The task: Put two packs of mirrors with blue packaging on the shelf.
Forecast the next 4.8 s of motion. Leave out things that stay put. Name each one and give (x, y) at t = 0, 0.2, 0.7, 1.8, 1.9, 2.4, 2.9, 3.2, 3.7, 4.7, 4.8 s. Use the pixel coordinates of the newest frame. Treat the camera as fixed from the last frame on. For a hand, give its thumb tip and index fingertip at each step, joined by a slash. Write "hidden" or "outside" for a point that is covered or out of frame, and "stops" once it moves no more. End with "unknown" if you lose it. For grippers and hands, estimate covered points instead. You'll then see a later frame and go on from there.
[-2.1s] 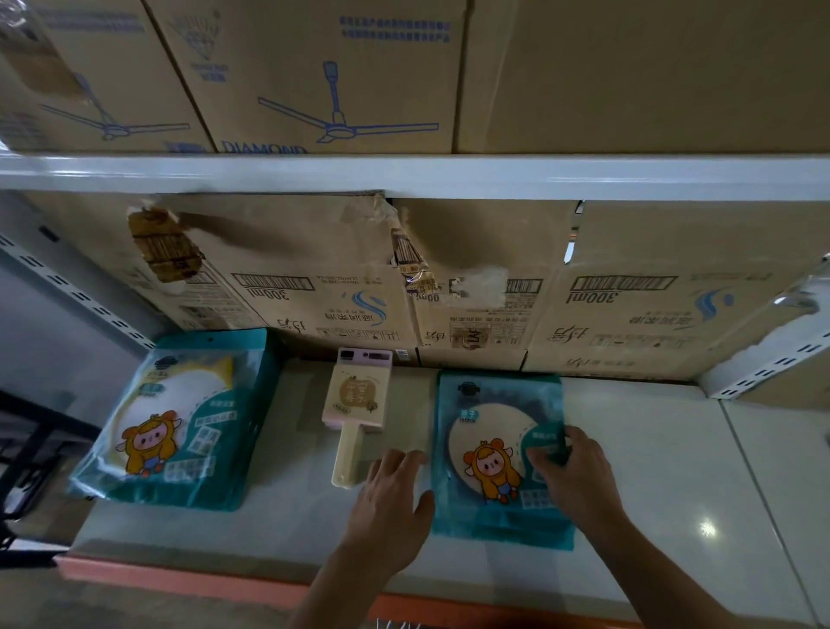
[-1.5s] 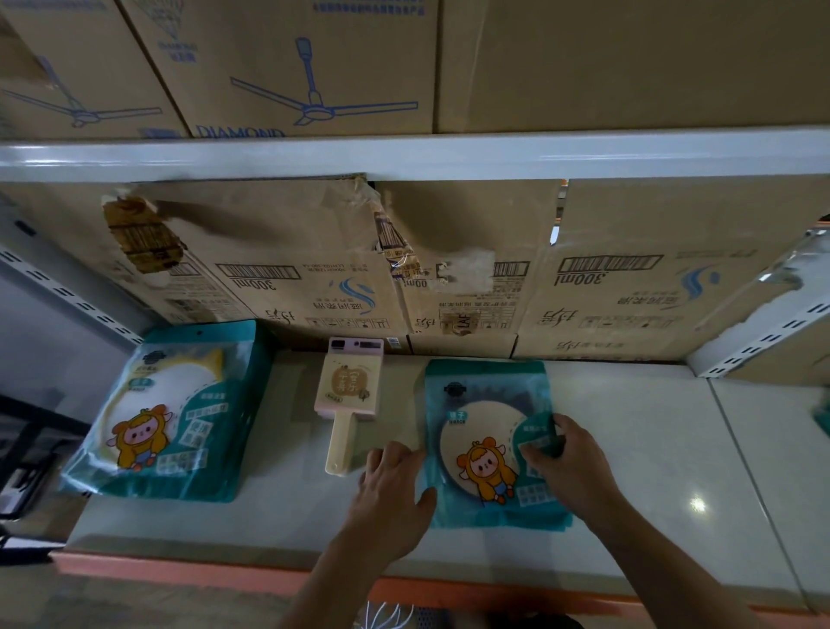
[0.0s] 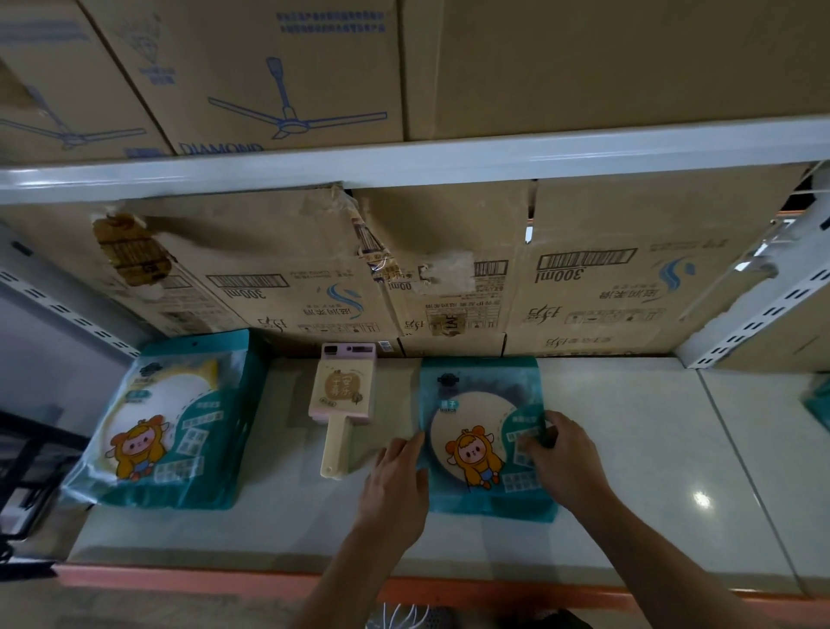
teal mirror pack with pale round mirror: hidden hidden hidden outside outside outside outside outside outside (824, 489) (792, 489)
left hand: (424, 464)/(418, 423) (422, 464)/(417, 425) (430, 454)/(419, 408) outside outside outside outside outside outside outside/(814, 433) (818, 497)/(782, 443)
right hand: (523, 435)/(530, 423) (521, 438)/(528, 429) (534, 435)/(547, 409) outside outside outside outside outside outside (825, 493)/outside (810, 483)/(822, 445)

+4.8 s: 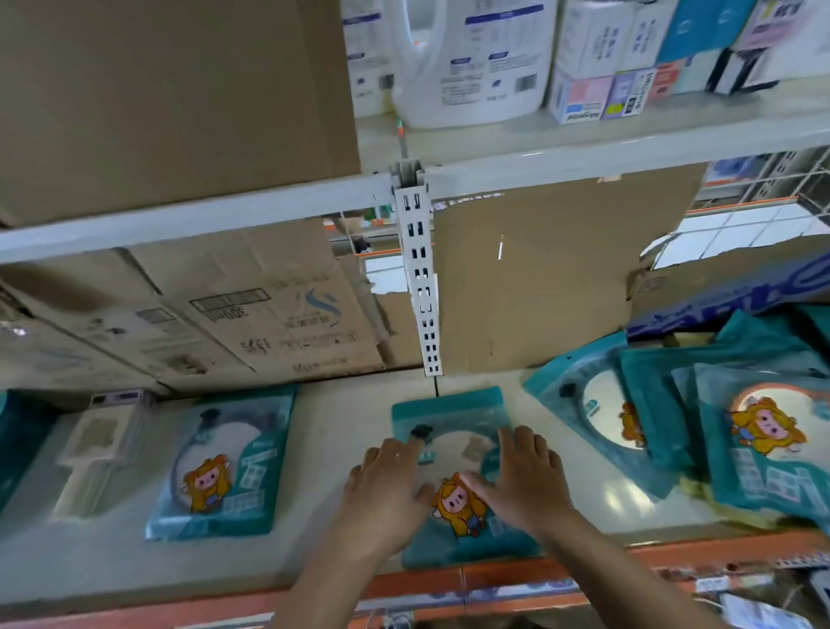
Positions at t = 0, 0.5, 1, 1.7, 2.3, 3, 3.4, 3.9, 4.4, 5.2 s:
teal mirror pack with pale round mirror: (456, 473) (461, 473) (455, 474) (468, 472) (353, 418) (139, 461) (171, 464) (211, 466) (238, 457) (232, 459)
teal mirror pack with light blue rim: (604, 409) (595, 407) (539, 428) (568, 432) (533, 390) (263, 451) (312, 439) (318, 455) (323, 453) (291, 452)
left hand: (431, 477)/(426, 435) (437, 489)/(415, 443) (452, 467)/(397, 437) (448, 474)/(421, 424) (327, 428)/(297, 411) (74, 477)/(75, 462) (112, 479)/(115, 458) (162, 473)/(163, 455) (186, 460)/(180, 439) (187, 462)/(173, 429)
right hand: (460, 466)/(500, 431) (521, 454)/(566, 409) (548, 425)/(585, 385) (572, 427)/(571, 422) (560, 380)/(559, 368) (289, 459)/(303, 437) (338, 445)/(347, 432) (344, 458)/(355, 439) (346, 453)/(356, 440) (316, 449)/(323, 442)

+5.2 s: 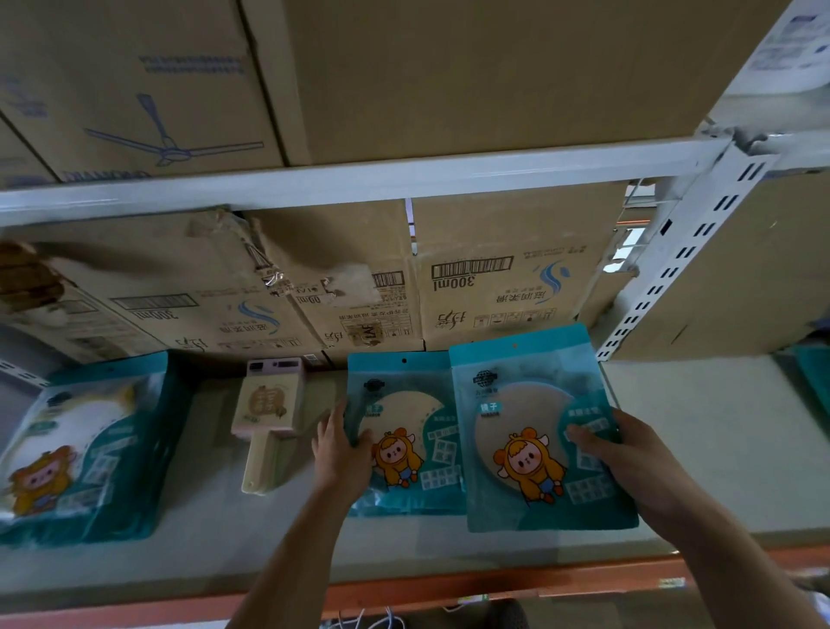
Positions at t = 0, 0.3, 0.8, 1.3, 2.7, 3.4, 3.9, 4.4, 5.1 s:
teal mirror pack with pale round mirror: (407, 433) (398, 435) (348, 440) hidden hidden hidden hidden hidden hidden
teal mirror pack with light blue rim: (538, 431) (522, 418) (442, 425) (415, 429) (407, 427) (404, 414) stops
left hand: (368, 434)/(341, 399) (355, 427)/(342, 390) (333, 451)/(323, 406) (330, 470)/(318, 426) (314, 549)/(306, 484) outside unknown
right hand: (570, 429)/(563, 421) (554, 420)/(547, 412) (468, 426)/(465, 425) (433, 421)/(435, 425) (432, 440)/(468, 439) outside unknown

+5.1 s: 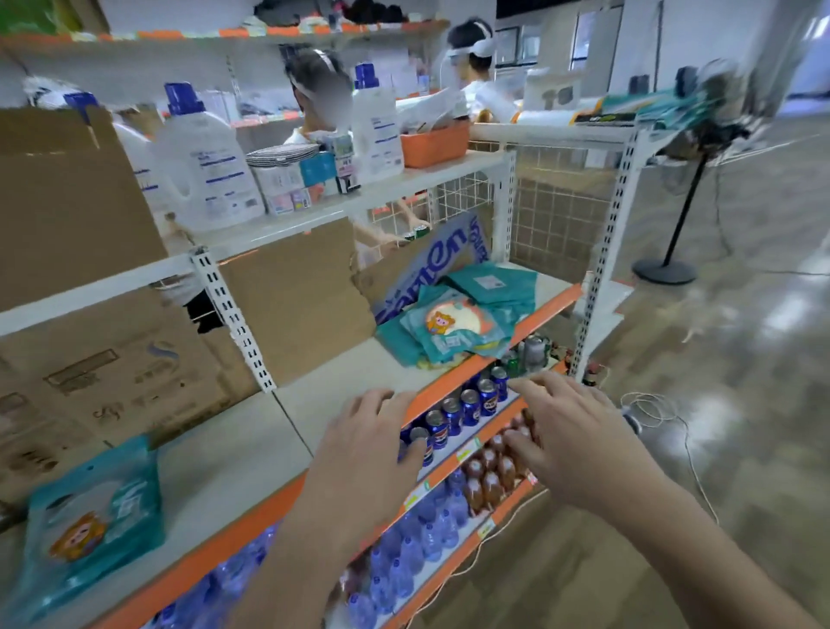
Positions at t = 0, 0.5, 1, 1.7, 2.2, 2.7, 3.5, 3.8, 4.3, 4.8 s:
teal mirror pack with orange rim: (454, 323) (454, 323) (454, 323) (455, 315) (424, 316) (347, 379) (341, 378) (341, 378) (343, 374) (346, 397)
teal mirror pack with grey spiked rim: hidden hidden hidden hidden hidden (437, 307) (443, 303) (446, 303) (408, 323) (397, 341)
left hand: (421, 428)/(416, 385) (452, 357)/(450, 328) (439, 335)/(436, 318) (441, 317)/(435, 306) (397, 329)/(389, 314) (328, 376)/(318, 363) (413, 344)/(407, 332) (412, 348)/(407, 336) (367, 367)/(357, 356) (342, 394)/(300, 389)
right hand: (503, 424)/(505, 377) (504, 365)/(509, 338) (479, 346)/(486, 337) (465, 319)/(462, 329) (431, 319)/(427, 329) (359, 374)/(364, 384) (470, 325)/(471, 335) (463, 320)/(467, 332) (425, 336)/(424, 336) (414, 346)/(411, 347)

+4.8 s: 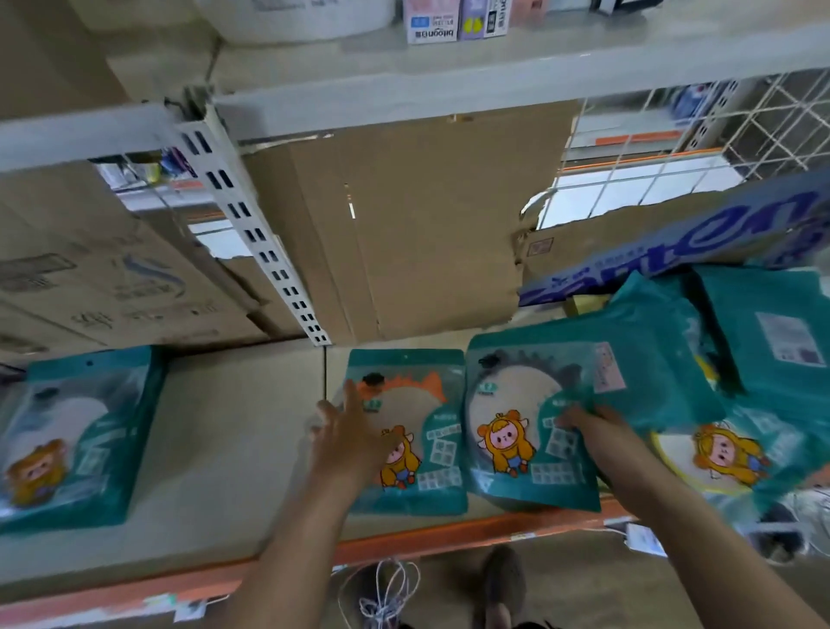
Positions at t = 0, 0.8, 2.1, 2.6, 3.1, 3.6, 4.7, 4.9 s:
teal mirror pack with orange rim: (407, 431) (439, 443) (482, 445) (466, 449) (359, 369) (241, 365) (79, 508) (12, 495)
teal mirror pack with grey spiked rim: (529, 418) (551, 441) (631, 453) (622, 448) (566, 355) (552, 370) (372, 503) (266, 487)
left hand: (401, 431)/(348, 381) (411, 436)/(377, 418) (478, 438)/(424, 418) (455, 436)/(417, 422) (307, 368)/(309, 345) (183, 388)/(204, 352) outside/(17, 524) outside
right hand: (557, 419)/(550, 413) (543, 448)/(542, 435) (624, 456)/(621, 445) (623, 452)/(619, 441) (609, 354)/(597, 348) (619, 378)/(596, 366) (445, 499)/(441, 467) (328, 483)/(342, 452)

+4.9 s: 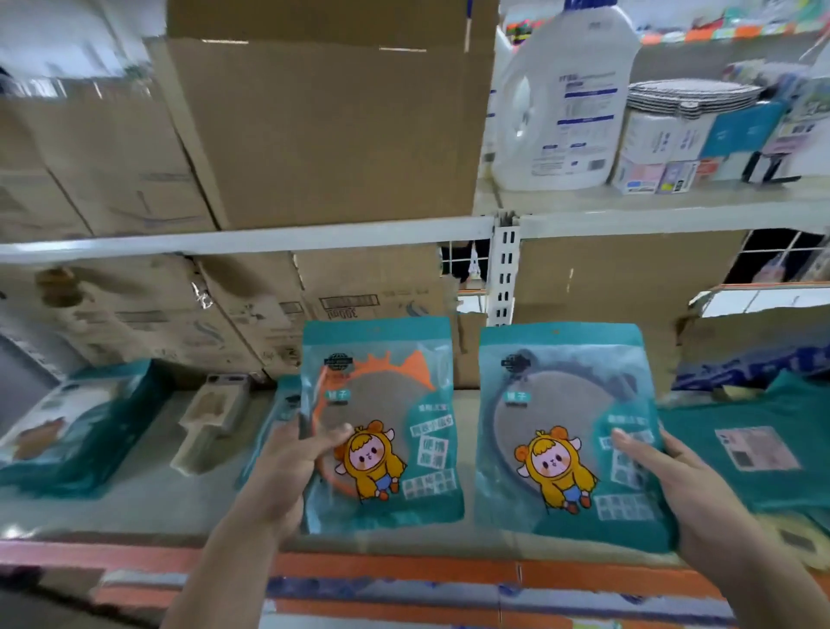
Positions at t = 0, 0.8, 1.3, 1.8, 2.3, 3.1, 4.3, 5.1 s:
teal mirror pack with orange rim: (380, 424) (277, 421) (300, 432) (307, 435) (287, 430) hidden hidden hidden
teal mirror pack with grey spiked rim: (571, 433) (406, 411) (397, 418) (386, 414) (363, 411) (298, 427) stops
left hand: (355, 434)/(339, 438) (252, 422)/(255, 405) (275, 431)/(270, 415) (276, 436)/(274, 410) (256, 423)/(263, 407) (230, 450)/(236, 425) (204, 423)/(213, 391) outside/(54, 605)
right hand: (610, 440)/(601, 432) (431, 413)/(445, 411) (421, 417)/(431, 416) (408, 412)/(417, 413) (387, 413)/(394, 407) (326, 425)/(332, 425) (305, 416)/(327, 375) outside/(266, 612)

